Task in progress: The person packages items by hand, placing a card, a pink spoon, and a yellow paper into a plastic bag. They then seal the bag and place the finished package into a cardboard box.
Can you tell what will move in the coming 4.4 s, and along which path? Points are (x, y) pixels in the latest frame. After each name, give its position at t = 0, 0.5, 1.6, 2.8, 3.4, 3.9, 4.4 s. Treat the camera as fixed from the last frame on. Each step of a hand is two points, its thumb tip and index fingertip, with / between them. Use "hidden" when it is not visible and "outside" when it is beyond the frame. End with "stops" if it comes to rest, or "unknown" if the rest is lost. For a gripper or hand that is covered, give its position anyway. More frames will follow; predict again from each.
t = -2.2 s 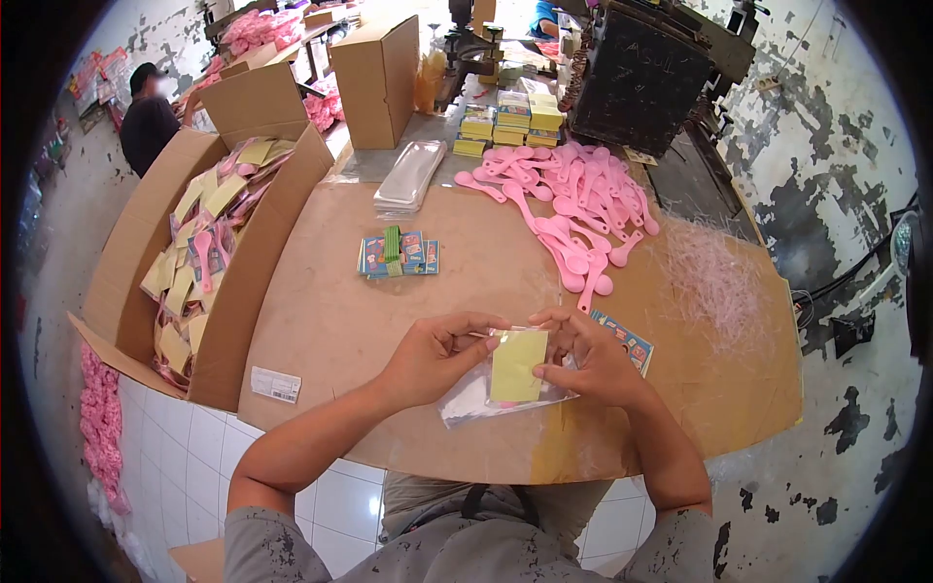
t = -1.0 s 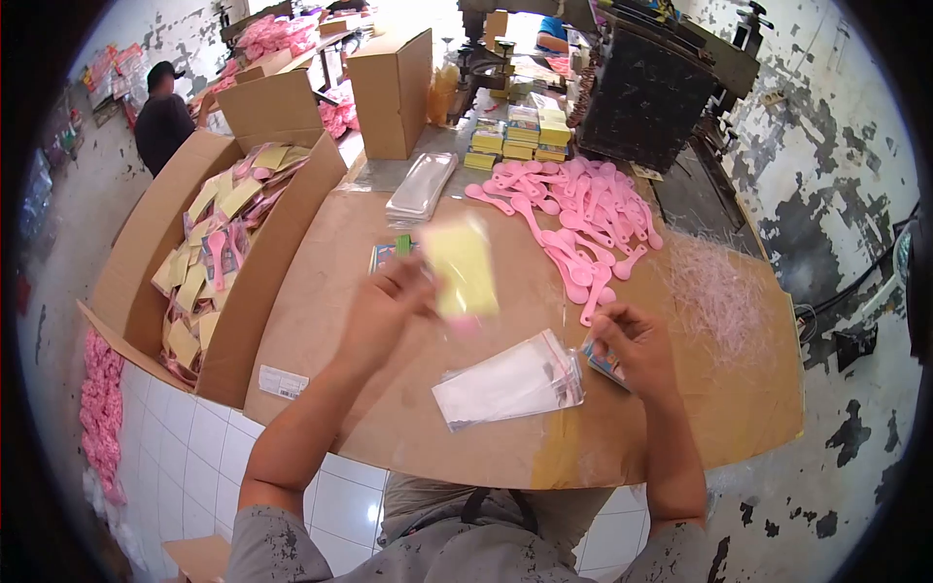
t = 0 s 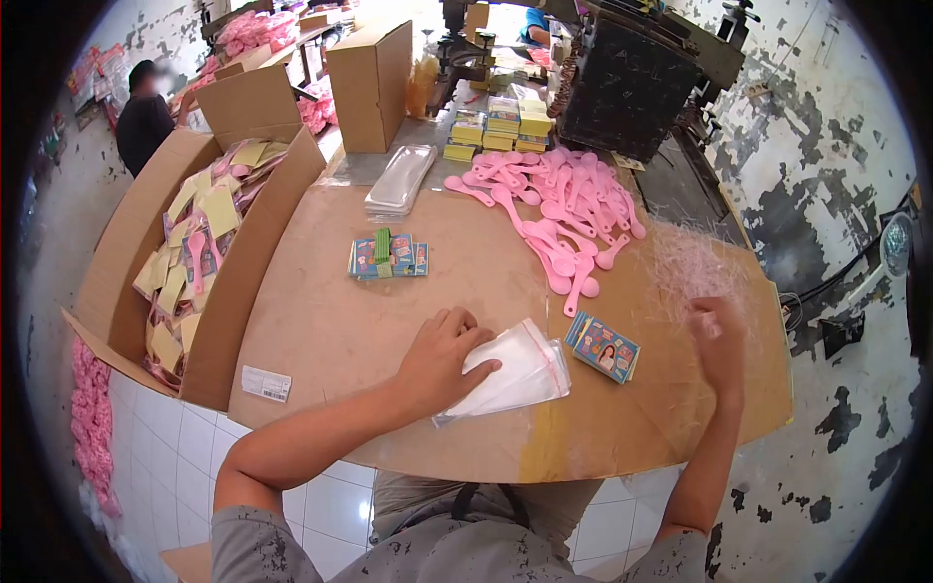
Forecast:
clear plastic bag: (507, 372) (503, 375) (496, 375) (473, 377) (461, 361) (466, 373) (480, 385)
blue picture card with yellow back: (605, 348) (607, 345) (538, 346) (473, 377) (461, 361) (466, 372) (477, 389)
pink plastic spoon: hidden hidden hidden (557, 264) (532, 308) (531, 326) (493, 370)
left hand: (492, 367)/(488, 337) (482, 351)/(485, 334) (493, 359)/(496, 319) (484, 352)/(490, 326) (477, 335)/(480, 304) (483, 347)/(490, 330) (491, 359)/(500, 346)
right hand: (694, 324)/(696, 304) (626, 340)/(627, 327) (548, 341)/(539, 323) (564, 264)/(564, 251) (561, 311)/(550, 302) (560, 331)/(545, 321) (505, 341)/(484, 299)

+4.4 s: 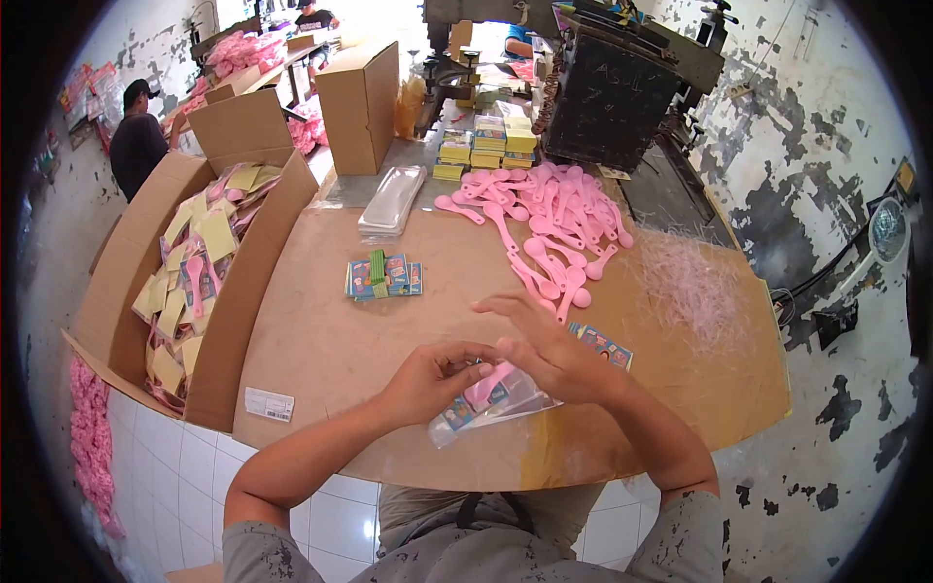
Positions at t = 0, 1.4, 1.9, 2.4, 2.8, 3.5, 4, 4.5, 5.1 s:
clear plastic bag: (478, 396) (492, 473) (517, 540) (528, 561) (516, 550) (474, 470) (491, 388) (492, 359) (499, 365)
blue picture card with yellow back: (475, 401) (490, 483) (514, 545) (526, 565) (514, 552) (474, 473) (491, 391) (492, 362) (499, 367)
pink plastic spoon: (490, 382) hidden hidden (542, 548) (519, 519) (478, 459) (495, 383) (494, 361) (500, 366)
left hand: (488, 372)/(496, 359) (492, 440)/(497, 399) (529, 509)/(531, 474) (542, 522)/(546, 483) (543, 519)/(550, 478) (466, 432)/(475, 426) (503, 338)/(505, 340) (485, 331)/(494, 312) (487, 337)/(495, 330)
right hand: (499, 354)/(478, 315) (517, 413)/(515, 398) (547, 483)/(550, 469) (565, 518)/(568, 511) (613, 455)/(622, 443) (709, 320)/(705, 299) (729, 287)/(718, 268) (725, 284)/(718, 266) (524, 346)/(513, 329)

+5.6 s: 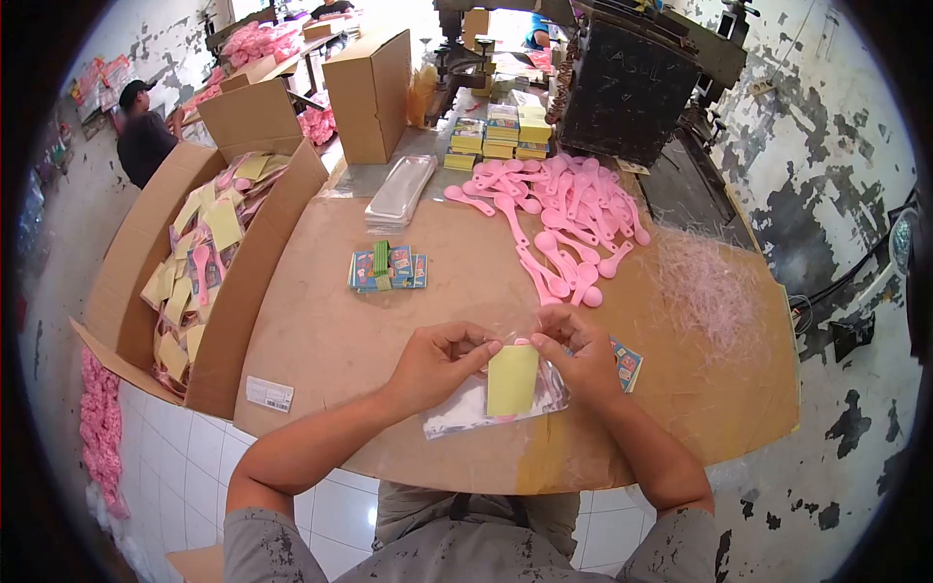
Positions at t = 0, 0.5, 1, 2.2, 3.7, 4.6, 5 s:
clear plastic bag: (481, 404) (481, 404) (481, 404) (481, 404) (498, 394) (482, 385) (485, 394)
blue picture card with yellow back: (622, 364) (622, 364) (622, 364) (622, 364) (608, 361) (541, 356) (533, 371)
left hand: (494, 349)/(499, 345) (496, 351)/(501, 345) (491, 345)/(496, 335) (489, 348)/(492, 338) (503, 378)/(499, 356) (492, 349)/(490, 318) (502, 372)/(506, 328)
right hand: (534, 336)/(533, 325) (563, 320)/(559, 309) (537, 347)/(532, 339) (540, 349)/(537, 340) (607, 345)/(609, 335) (557, 352)/(550, 339) (546, 361)/(536, 342)

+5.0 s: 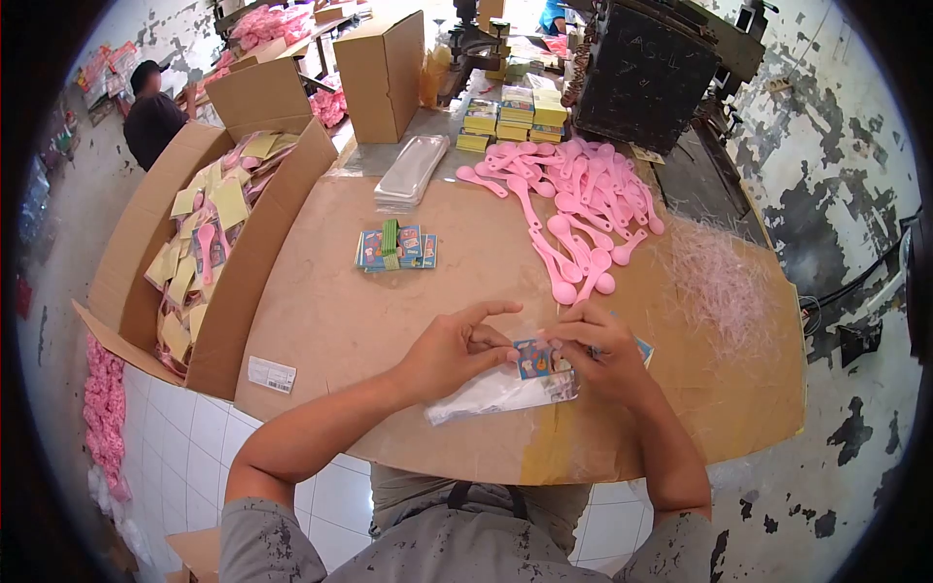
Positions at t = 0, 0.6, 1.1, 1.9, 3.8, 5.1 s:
clear plastic bag: (493, 379) (487, 375) (488, 380) (489, 386) (508, 392) (537, 369)
blue picture card with yellow back: (544, 357) (491, 371) (492, 379) (495, 390) (505, 397) (538, 372)
pink plastic spoon: (595, 273) (595, 273) (603, 279) (487, 387) hidden (531, 378)
left hand: (512, 357)/(517, 311) (504, 341)/(507, 300) (510, 347)/(518, 309) (512, 344)/(524, 327) (506, 348)/(515, 305) (506, 343)/(519, 331)
right hand: (557, 347)/(547, 327) (572, 319)/(568, 298) (596, 304)/(596, 275) (545, 340)/(544, 308) (757, 306)/(759, 279) (566, 342)/(558, 333)

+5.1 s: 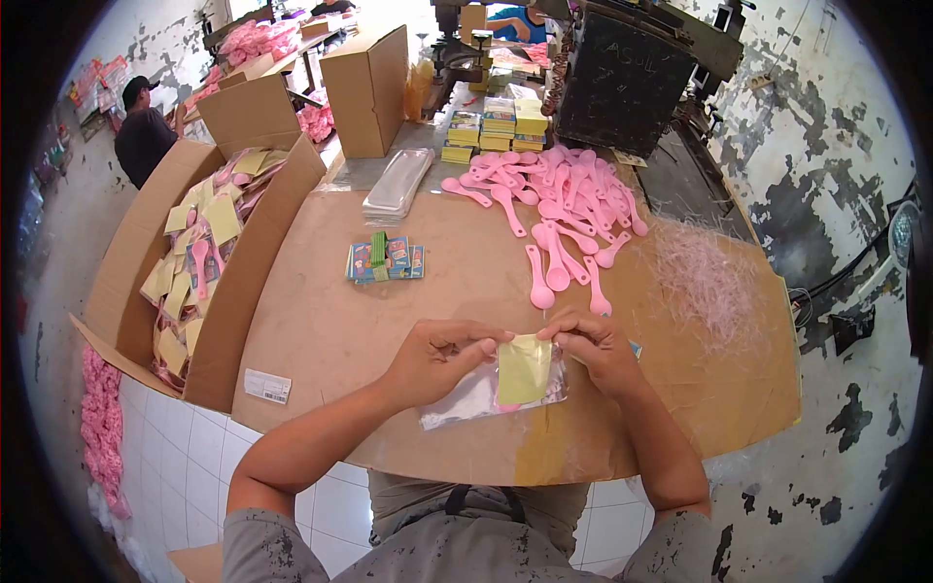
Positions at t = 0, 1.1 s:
left hand: (493, 346)/(505, 335) (428, 277)/(428, 242)
right hand: (552, 344)/(543, 335) (601, 319)/(603, 292)

